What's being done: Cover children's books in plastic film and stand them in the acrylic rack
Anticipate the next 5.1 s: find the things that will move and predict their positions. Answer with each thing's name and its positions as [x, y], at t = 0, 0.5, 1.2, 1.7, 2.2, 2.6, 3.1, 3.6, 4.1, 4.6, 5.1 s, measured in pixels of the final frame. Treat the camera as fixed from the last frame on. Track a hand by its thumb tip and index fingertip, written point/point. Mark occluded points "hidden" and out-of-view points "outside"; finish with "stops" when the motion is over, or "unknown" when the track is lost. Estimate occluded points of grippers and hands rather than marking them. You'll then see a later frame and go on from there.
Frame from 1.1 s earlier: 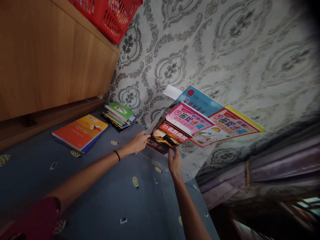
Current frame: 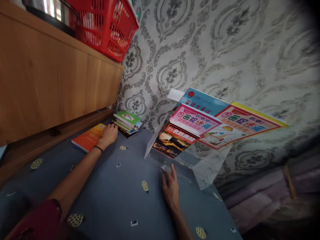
orange illustrated storybook: [91, 138] [94, 139] [132, 202] [132, 216] [135, 202] [148, 164] [139, 186] [136, 186] [134, 184] stops
plain blue book: [106, 145] [106, 145] [106, 145] [106, 145] [106, 145] [106, 145] [106, 145] [106, 145] [106, 145] [107, 136] [106, 139]
left hand: [116, 131]/[117, 129] [105, 131]/[100, 129] [144, 202]/[149, 187] [144, 205]/[140, 185] [146, 188]/[139, 177] [155, 167]/[145, 162] [138, 200]/[142, 187] [131, 171]/[131, 159] [124, 162]/[126, 154] [102, 138]/[99, 140] [103, 147]/[100, 145]
right hand: [163, 175]/[161, 170] [162, 174]/[159, 171] [158, 175]/[154, 171] [153, 177]/[147, 174] [155, 176]/[151, 173] [159, 180]/[156, 171] [160, 190]/[149, 180] [139, 184]/[134, 174] [134, 175]/[138, 164] [136, 175]/[139, 165] [136, 175]/[139, 165]

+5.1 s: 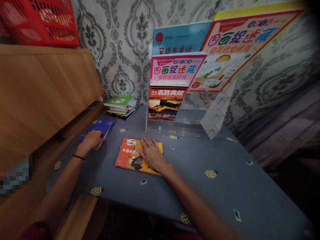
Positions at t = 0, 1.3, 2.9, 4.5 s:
orange illustrated storybook: [139, 156] [139, 156] [129, 176] [120, 161]
plain blue book: [98, 130] hidden [103, 135] [103, 135]
right hand: [138, 149]/[140, 140] [138, 149]/[140, 140] [145, 189]/[140, 173] [147, 161]/[140, 161]

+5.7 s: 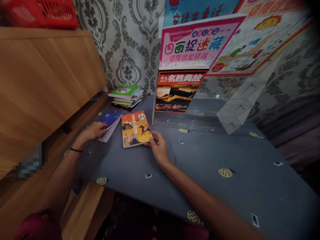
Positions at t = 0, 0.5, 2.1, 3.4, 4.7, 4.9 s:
orange illustrated storybook: [135, 129] [136, 129] [133, 129] [132, 117] stops
plain blue book: [107, 123] [104, 123] hidden [140, 151] [135, 142] [149, 129]
blue fantasy book with dark back cover: hidden [110, 131] hidden [129, 136] [123, 128] [131, 136]
right hand: [149, 137]/[150, 132] [149, 137]/[150, 132] [145, 138]/[145, 133] [144, 144]/[140, 139] [146, 137]/[140, 139] [151, 133]/[141, 138]

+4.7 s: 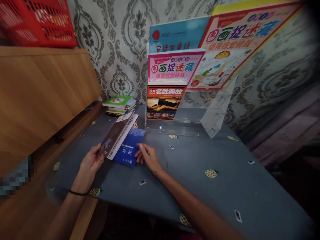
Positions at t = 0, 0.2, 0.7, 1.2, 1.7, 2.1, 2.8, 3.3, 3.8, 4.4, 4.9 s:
plain blue book: [129, 147] [140, 135] stops
blue fantasy book with dark back cover: [117, 136] [125, 143] [128, 149] [127, 151] [128, 150] [127, 144] [123, 143] [129, 148] [125, 148] [127, 149] [128, 148]
left hand: [101, 144]/[102, 141] [110, 146]/[109, 146] [124, 150]/[127, 144] [130, 136]/[130, 129] [130, 175]/[134, 153] [117, 153]/[124, 148] [115, 124]/[114, 124] [126, 143]/[127, 135] [119, 140]/[122, 132] [116, 142]/[116, 130] [117, 142]/[119, 131]
right hand: [138, 143]/[133, 146] [143, 140]/[134, 145] [135, 147]/[134, 147] [135, 147]/[134, 148] [135, 147]/[134, 146] [142, 139]/[139, 133] [138, 149]/[138, 149] [136, 146]/[138, 154] [126, 149]/[121, 145] [119, 139]/[118, 133] [129, 136]/[129, 130]

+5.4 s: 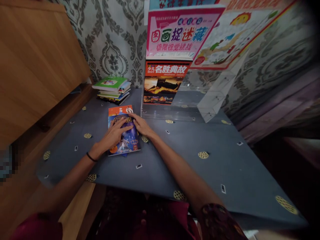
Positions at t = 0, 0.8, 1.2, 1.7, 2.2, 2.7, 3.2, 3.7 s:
left hand: [120, 132]/[132, 127] [122, 148]/[139, 148] [119, 124]/[124, 119] [121, 123]/[125, 118] [120, 123]/[125, 119] [120, 123]/[124, 119] [120, 123]/[124, 119] [120, 125]/[124, 122]
right hand: [133, 120]/[127, 113] [131, 121]/[127, 114] [128, 124]/[127, 115] [121, 138]/[123, 128] [117, 146]/[122, 132] [127, 141]/[131, 132] [132, 138]/[135, 133] [131, 137]/[135, 132]

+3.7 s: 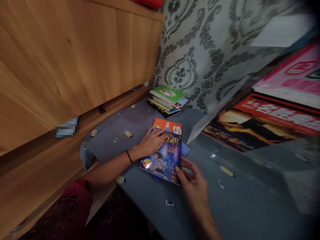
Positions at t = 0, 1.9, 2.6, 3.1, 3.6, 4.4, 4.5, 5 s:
blue fantasy book with dark back cover: [162, 155] [161, 157] [161, 158] [156, 158] [159, 160] [160, 160] [160, 160] [157, 159]
left hand: [165, 141]/[169, 139] [148, 138]/[145, 136] [146, 142]/[149, 134] [144, 142]/[146, 136] [146, 144]/[151, 139] [151, 151]/[163, 144] [148, 148]/[158, 141] [149, 143]/[151, 135]
right hand: [176, 164]/[179, 158] [194, 162]/[188, 167] [164, 161]/[164, 149] [149, 157]/[160, 144] [168, 163]/[179, 150] [171, 163]/[177, 149] [171, 163]/[177, 149] [173, 161]/[180, 150]

